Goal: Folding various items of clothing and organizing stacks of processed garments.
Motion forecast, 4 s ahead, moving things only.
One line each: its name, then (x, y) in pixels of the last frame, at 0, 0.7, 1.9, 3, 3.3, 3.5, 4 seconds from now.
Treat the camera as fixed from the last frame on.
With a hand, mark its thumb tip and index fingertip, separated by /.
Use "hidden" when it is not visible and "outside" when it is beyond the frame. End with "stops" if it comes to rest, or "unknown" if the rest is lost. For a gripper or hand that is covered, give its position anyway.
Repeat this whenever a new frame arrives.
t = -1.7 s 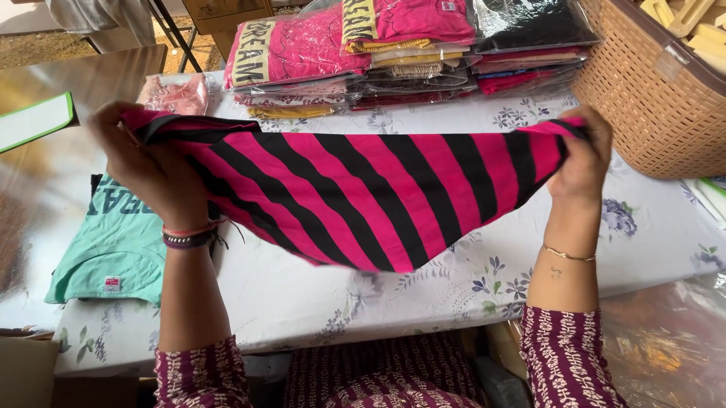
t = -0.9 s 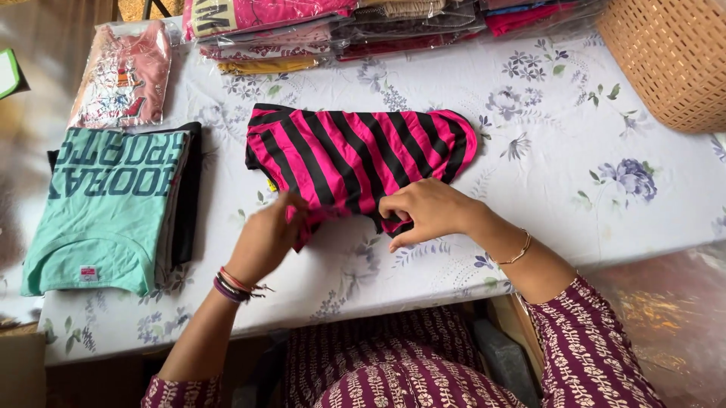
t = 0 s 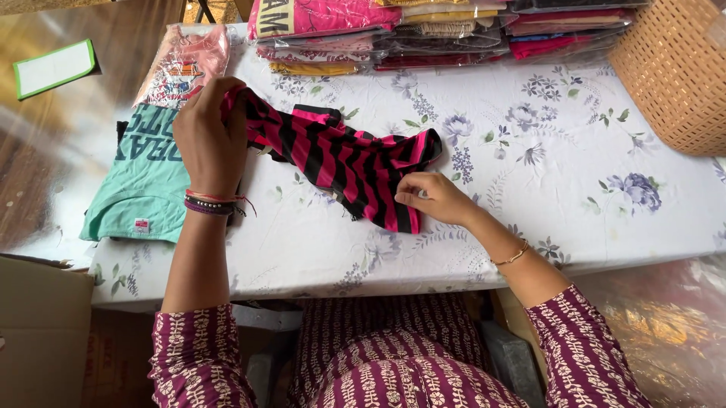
pink and black striped T-shirt: (338, 162) (349, 172) (387, 190) (395, 142) (397, 148) stops
left hand: (237, 101)/(238, 87) (275, 188)/(257, 132) (302, 129)/(297, 113) (340, 212)/(343, 180) (328, 222)/(319, 211) (328, 235)/(334, 212) (319, 231)/(324, 221)
right hand: (394, 210)/(398, 203) (391, 195)/(390, 176) (508, 88)/(512, 86) (465, 198)/(460, 187) (503, 204)/(503, 198) (521, 231)/(523, 221) (489, 161)/(496, 160)

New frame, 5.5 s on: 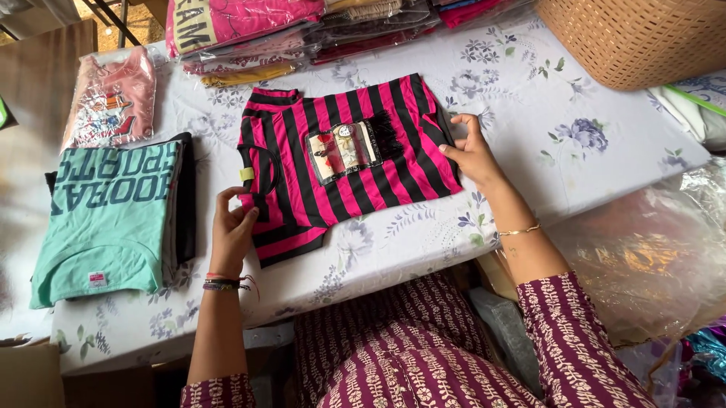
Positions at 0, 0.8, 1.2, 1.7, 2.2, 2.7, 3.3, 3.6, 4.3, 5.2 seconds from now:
pink and black striped T-shirt: (345, 154) (338, 191) (346, 181) (350, 173) (341, 171) (345, 160) (339, 154) (340, 155) (335, 156) (298, 169)
left hand: (255, 210)/(246, 197) (198, 181)/(189, 166) (263, 175)/(228, 138) (261, 187)/(231, 150) (301, 249)/(293, 241) (267, 201)/(273, 200) (255, 155)/(240, 144) (263, 175)/(251, 179) (241, 148)/(241, 144) (248, 180)/(229, 143)
right hand: (443, 143)/(447, 129) (457, 88)/(446, 82) (404, 127)/(401, 95) (418, 135)/(415, 99) (447, 198)/(436, 184) (447, 132)/(440, 126) (410, 126)/(430, 108) (417, 123)/(430, 115) (399, 103)/(398, 91) (332, 157)/(330, 123)

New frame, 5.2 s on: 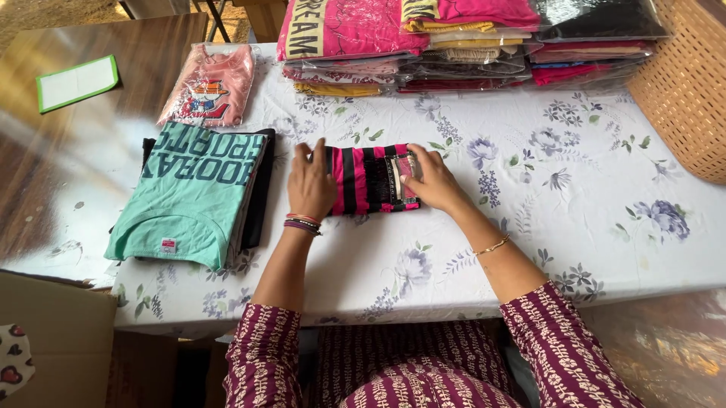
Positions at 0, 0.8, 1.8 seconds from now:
pink and black striped T-shirt: (370, 179) (383, 195) (392, 200)
left hand: (322, 177)/(319, 139) (378, 219)/(372, 166) (375, 219)/(368, 203)
right hand: (403, 177)/(410, 145) (389, 189)/(394, 189) (408, 182)/(395, 163)

